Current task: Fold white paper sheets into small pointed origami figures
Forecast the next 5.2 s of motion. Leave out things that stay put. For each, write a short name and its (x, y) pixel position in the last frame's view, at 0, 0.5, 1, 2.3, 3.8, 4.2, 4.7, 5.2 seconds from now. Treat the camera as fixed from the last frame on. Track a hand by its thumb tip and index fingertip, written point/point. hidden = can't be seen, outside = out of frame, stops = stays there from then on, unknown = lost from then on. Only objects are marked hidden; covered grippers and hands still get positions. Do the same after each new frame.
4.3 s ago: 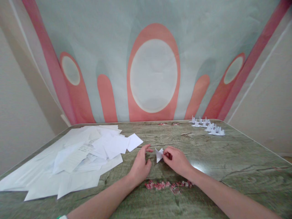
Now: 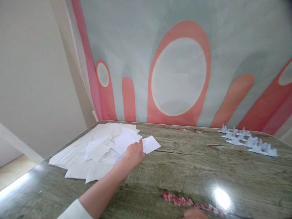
small white paper square: (150, 144) (152, 144) (177, 184) (178, 178) (176, 180) stops
left hand: (140, 152)/(141, 141) (149, 152)/(156, 148) (176, 195)/(176, 195) outside/(188, 187) (187, 216)/(182, 187) (174, 192)/(178, 183) stops

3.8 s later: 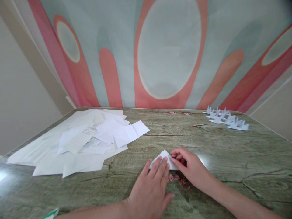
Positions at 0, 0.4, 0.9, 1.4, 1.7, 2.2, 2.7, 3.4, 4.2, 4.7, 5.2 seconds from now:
left hand: (174, 192)/(170, 167) (162, 173)/(166, 164) (160, 172)/(165, 163) (160, 173)/(164, 164) (159, 170)/(164, 163) (157, 170)/(163, 163) (159, 170)/(163, 164) (161, 168)/(167, 167) (162, 160)/(168, 161) (163, 160)/(167, 162) (166, 174)/(165, 163)
right hand: (174, 159)/(172, 157) (173, 160)/(171, 158) (173, 159)/(171, 161) (173, 161)/(170, 161) (173, 161)/(170, 161) (177, 155)/(171, 155) (175, 158)/(172, 156) (176, 167)/(168, 154) (178, 163)/(171, 163) (177, 164)/(171, 164) (178, 164)/(172, 166)

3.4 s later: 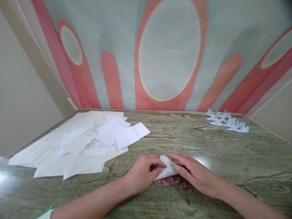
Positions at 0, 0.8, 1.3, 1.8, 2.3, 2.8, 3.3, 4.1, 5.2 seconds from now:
small white paper square: (167, 168) (167, 166) (167, 166) (168, 166) (167, 163) (167, 162) (167, 162) (167, 161) (165, 151)
left hand: (162, 170)/(168, 170) (163, 162)/(168, 164) (163, 162)/(168, 164) (167, 177)/(166, 166) (164, 172)/(164, 164) (163, 169)/(163, 162) (162, 169)/(163, 162) (163, 171)/(163, 163) (166, 165)/(164, 151)
right hand: (177, 170)/(169, 156) (179, 166)/(172, 165) (178, 166)/(172, 166) (179, 167)/(173, 168) (180, 169)/(173, 165) (179, 169)/(172, 162) (180, 167)/(172, 161) (180, 167)/(173, 165) (176, 157)/(170, 152)

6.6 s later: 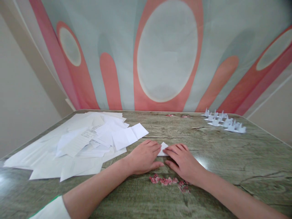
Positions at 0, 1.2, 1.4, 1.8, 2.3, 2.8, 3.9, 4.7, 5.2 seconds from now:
left hand: (164, 166)/(163, 150) (164, 165)/(163, 151) (164, 165)/(163, 150) (163, 165)/(162, 150) (164, 165)/(163, 150) (163, 165)/(162, 150) (169, 170)/(168, 158) (167, 171)/(162, 159) (160, 174)/(154, 161)
right hand: (167, 162)/(163, 154) (171, 168)/(169, 161) (176, 165)/(176, 163) (189, 163)/(184, 164) (178, 157)/(168, 154) (174, 150)/(165, 148) (166, 147)/(166, 149) stops

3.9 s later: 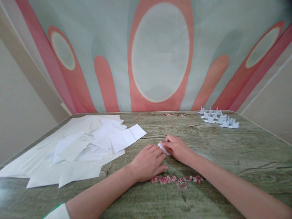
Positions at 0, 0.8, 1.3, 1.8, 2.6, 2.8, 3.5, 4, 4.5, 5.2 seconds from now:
small white paper square: (163, 149) (163, 150) (162, 151) (161, 151) (162, 149) (162, 140) (161, 137) (161, 137) (157, 146) (157, 146)
left hand: (168, 169)/(166, 157) (165, 170)/(160, 158) (159, 173)/(152, 161) unknown
right hand: (164, 146)/(164, 149) (164, 146)/(162, 147) (164, 146)/(162, 147) (164, 146)/(162, 147) (166, 144)/(162, 143) (176, 134)/(169, 131) (168, 141)/(170, 147) (169, 140)/(169, 146) (165, 148)/(167, 154) (167, 145)/(164, 149)

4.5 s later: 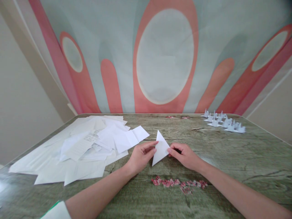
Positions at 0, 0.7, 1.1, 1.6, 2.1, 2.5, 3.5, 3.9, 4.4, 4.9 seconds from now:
left hand: (157, 151)/(159, 143) (157, 150)/(158, 142) (157, 149)/(158, 143) (157, 150)/(158, 143) (157, 149)/(158, 143) (157, 150)/(159, 144) (162, 164)/(162, 141) (163, 162)/(163, 142) (160, 154)/(164, 144) (160, 153)/(158, 140)
right hand: (168, 150)/(171, 157) (171, 147)/(168, 152) (171, 150)/(168, 153) (170, 150)/(168, 154) (170, 150)/(168, 155) (170, 150)/(169, 156) (169, 150)/(168, 156) (171, 145)/(172, 155) (169, 149)/(172, 156) (170, 148)/(173, 153)

